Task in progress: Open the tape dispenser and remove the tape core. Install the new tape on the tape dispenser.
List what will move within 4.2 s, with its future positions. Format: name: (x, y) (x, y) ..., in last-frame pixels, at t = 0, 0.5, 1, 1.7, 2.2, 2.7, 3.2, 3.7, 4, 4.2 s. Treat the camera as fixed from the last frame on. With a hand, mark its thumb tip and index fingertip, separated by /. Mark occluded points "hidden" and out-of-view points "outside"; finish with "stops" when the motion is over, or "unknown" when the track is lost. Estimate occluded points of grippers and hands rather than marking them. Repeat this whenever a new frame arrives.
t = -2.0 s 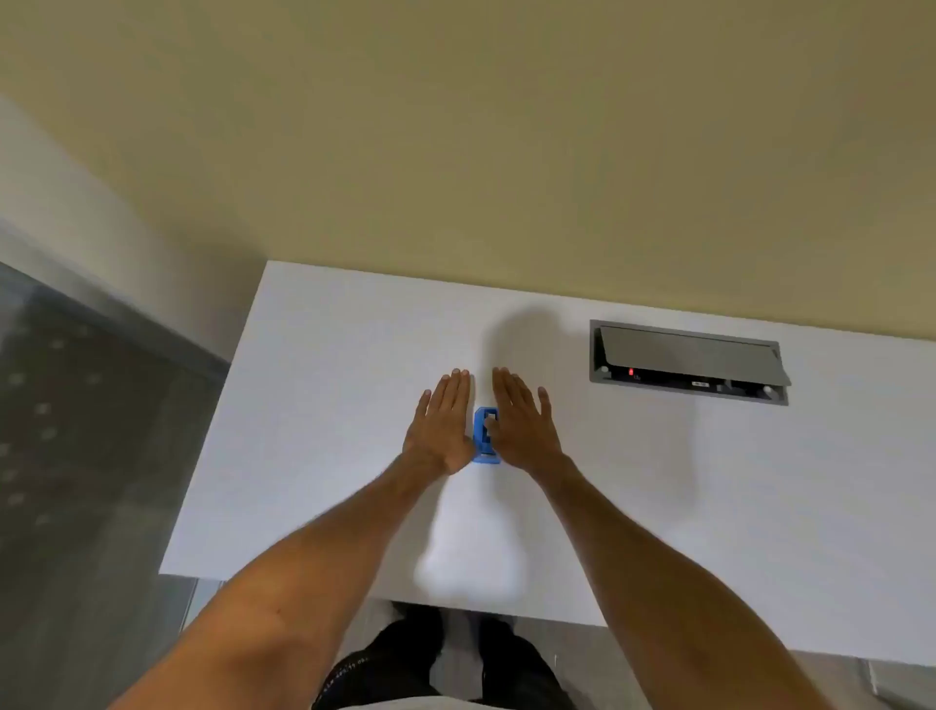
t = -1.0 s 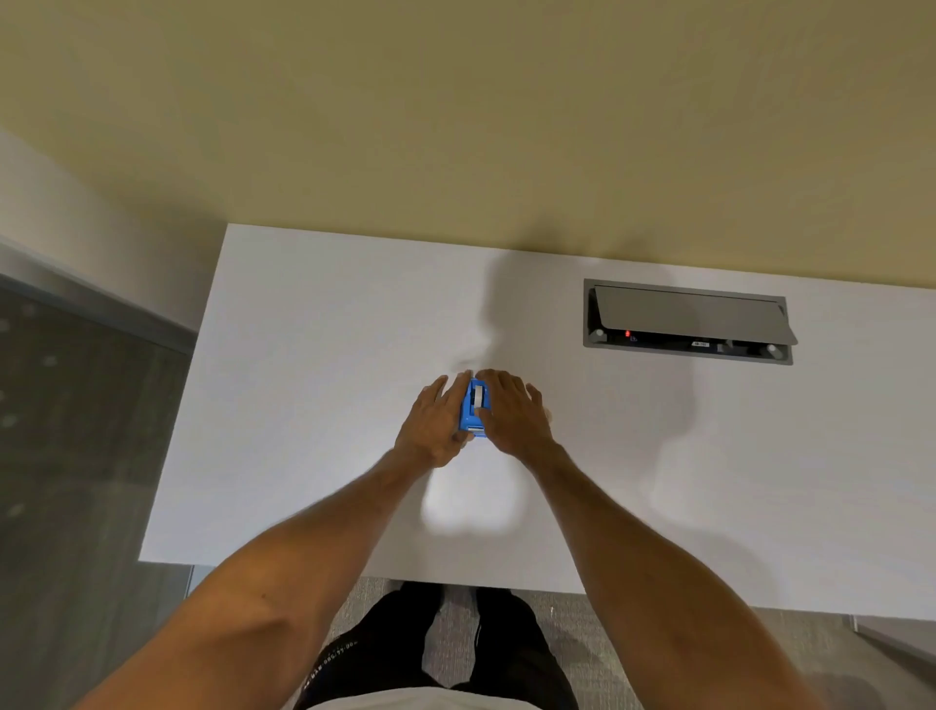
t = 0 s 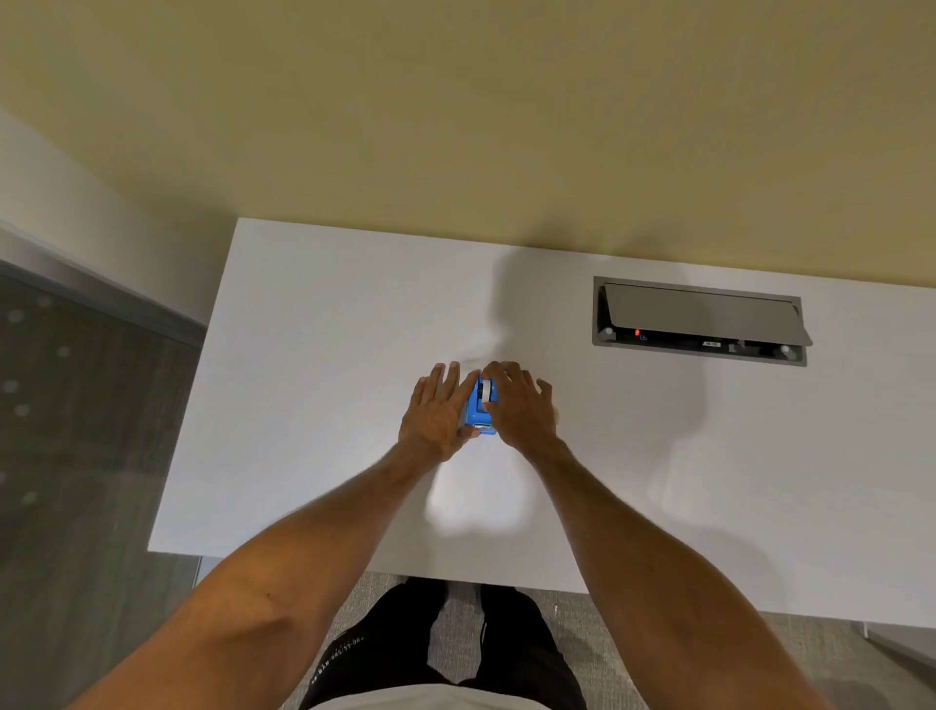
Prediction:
empty white tape core ring: (486, 391) (485, 390) (490, 388) (466, 403) (464, 408) (468, 408) (473, 410) (459, 395) (426, 386) (409, 384)
black tape spindle hub: hidden hidden (484, 388) (461, 402) (462, 408) (464, 408) (470, 411) (469, 397) (459, 391) (454, 392)
left hand: (478, 425)/(468, 369) (478, 424)/(469, 370) (472, 434)/(464, 378) (453, 396)/(476, 409) (457, 405)/(466, 403) (464, 402)/(473, 405) (476, 401)/(482, 414) (462, 377)/(468, 404) (440, 392)/(423, 379) (416, 390)/(413, 368)
right hand: (485, 398)/(491, 367) (485, 398)/(489, 365) (492, 396)/(497, 376) (482, 421)/(477, 395) (476, 420)/(476, 393) (480, 419)/(475, 395) (495, 425)/(477, 397) (478, 408)/(489, 395) (464, 407)/(470, 395) (458, 404)/(460, 393)

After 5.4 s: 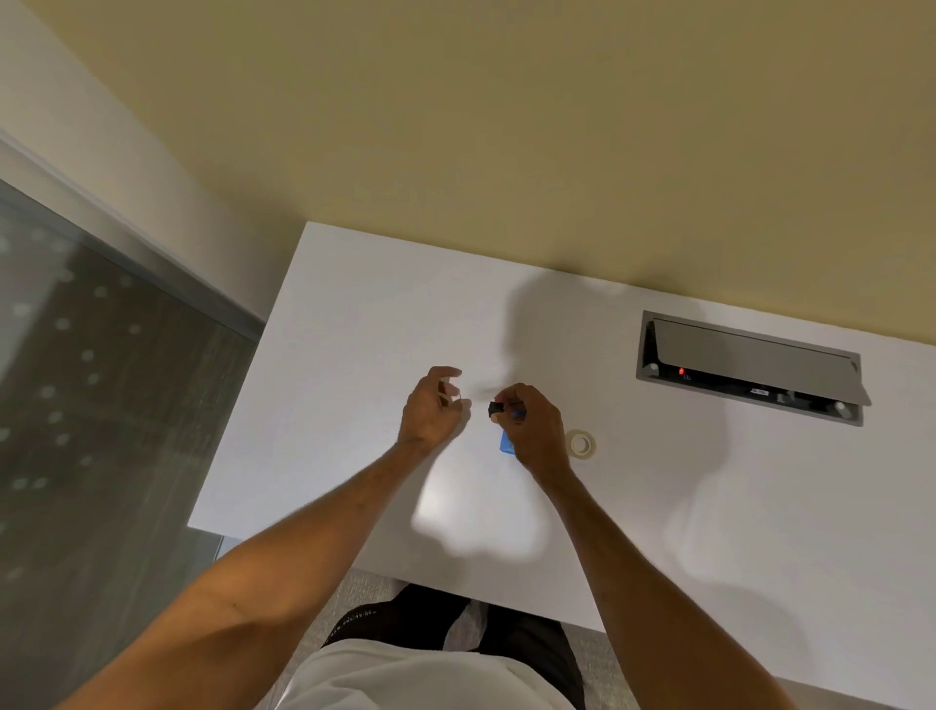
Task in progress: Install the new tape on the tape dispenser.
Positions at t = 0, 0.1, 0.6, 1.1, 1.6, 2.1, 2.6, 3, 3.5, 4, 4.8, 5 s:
black tape spindle hub: (497, 407) (499, 409) (524, 414) (530, 414) (532, 415) (529, 410) (536, 408) (529, 427) stops
clear yellowish tape roll: (579, 444) (579, 444) (579, 444) (579, 444) (577, 443) (573, 434) (554, 422) (540, 425) (532, 428) stops
left hand: (466, 401)/(458, 375) (472, 409)/(480, 375) (513, 421)/(516, 410) (522, 418)/(523, 413) (526, 418)/(525, 411) (521, 411)/(522, 410) (527, 406)/(531, 405) (519, 424)/(526, 421) (514, 427)/(518, 425) (507, 422)/(514, 421) (515, 425)/(521, 419) (515, 421)/(520, 416)
right hand: (502, 414)/(502, 406) (505, 415)/(505, 407) (530, 421)/(537, 418) (596, 449)/(598, 424) (570, 453)/(594, 428) (564, 441)/(586, 426) (551, 445)/(564, 422) (538, 449)/(559, 421) (526, 452)/(552, 421) (517, 448)/(532, 424) (519, 451)/(542, 425) (518, 447)/(542, 422)

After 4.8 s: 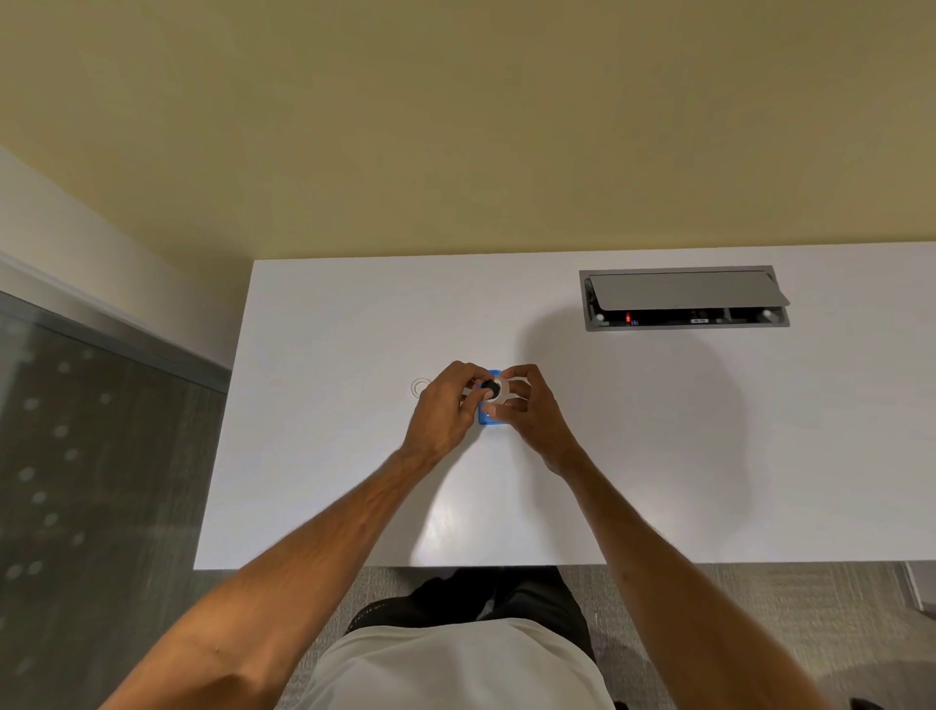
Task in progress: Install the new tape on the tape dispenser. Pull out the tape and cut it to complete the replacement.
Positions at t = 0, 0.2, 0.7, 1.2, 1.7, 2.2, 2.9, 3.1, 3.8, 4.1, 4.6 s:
left hand: (480, 385)/(485, 380) (480, 382)/(484, 378) (479, 381)/(482, 377) (480, 379)/(482, 375) (474, 382)/(481, 377) (475, 387)/(476, 382) (476, 388)/(482, 385) (476, 383)/(483, 382) (499, 413)/(490, 375) (492, 416)/(483, 375) (488, 416)/(479, 374)
right hand: (489, 407)/(505, 381) (488, 405)/(505, 379) (486, 402)/(504, 379) (486, 394)/(500, 377) (486, 396)/(496, 380) (486, 401)/(494, 382) (495, 398)/(497, 372) (488, 392)/(497, 365) (494, 377)/(501, 360) stops

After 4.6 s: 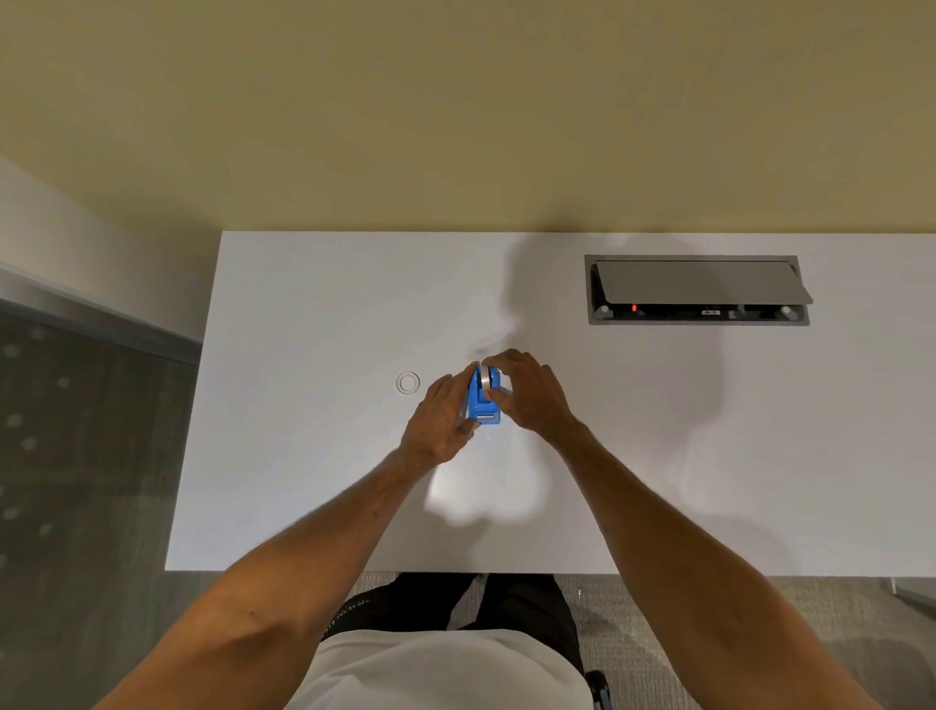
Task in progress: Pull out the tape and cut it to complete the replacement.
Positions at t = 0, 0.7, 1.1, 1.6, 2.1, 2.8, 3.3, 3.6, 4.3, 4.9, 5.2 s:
left hand: (478, 421)/(470, 374) (479, 418)/(468, 368) (484, 420)/(471, 369) (485, 399)/(476, 368) (491, 388)/(480, 366) stops

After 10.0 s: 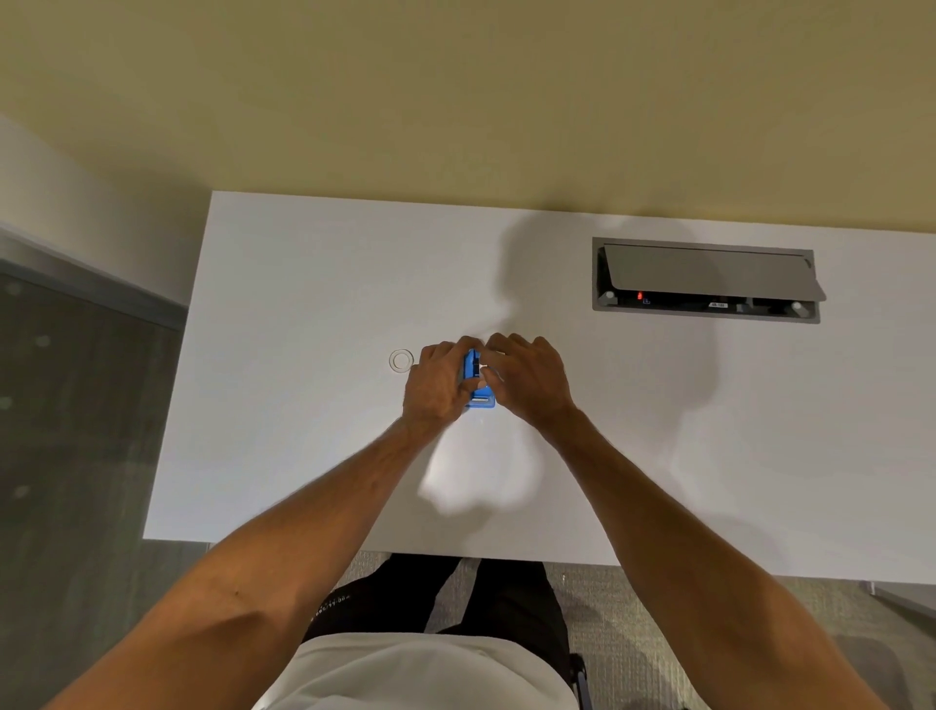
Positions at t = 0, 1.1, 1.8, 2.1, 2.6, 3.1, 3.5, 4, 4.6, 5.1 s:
left hand: (484, 374)/(475, 348) (482, 377)/(471, 348) (482, 379)/(473, 346) (475, 386)/(477, 351) (467, 370)/(478, 357) (471, 412)/(468, 351) (488, 398)/(467, 348) stops
right hand: (487, 375)/(497, 362) (484, 368)/(486, 353) (491, 364)/(498, 353) (505, 358)/(504, 371) (478, 366)/(479, 384) (473, 381)/(480, 387) (474, 397)/(476, 401) (477, 405)/(474, 413) (478, 414)/(473, 419) (481, 413)/(476, 418)

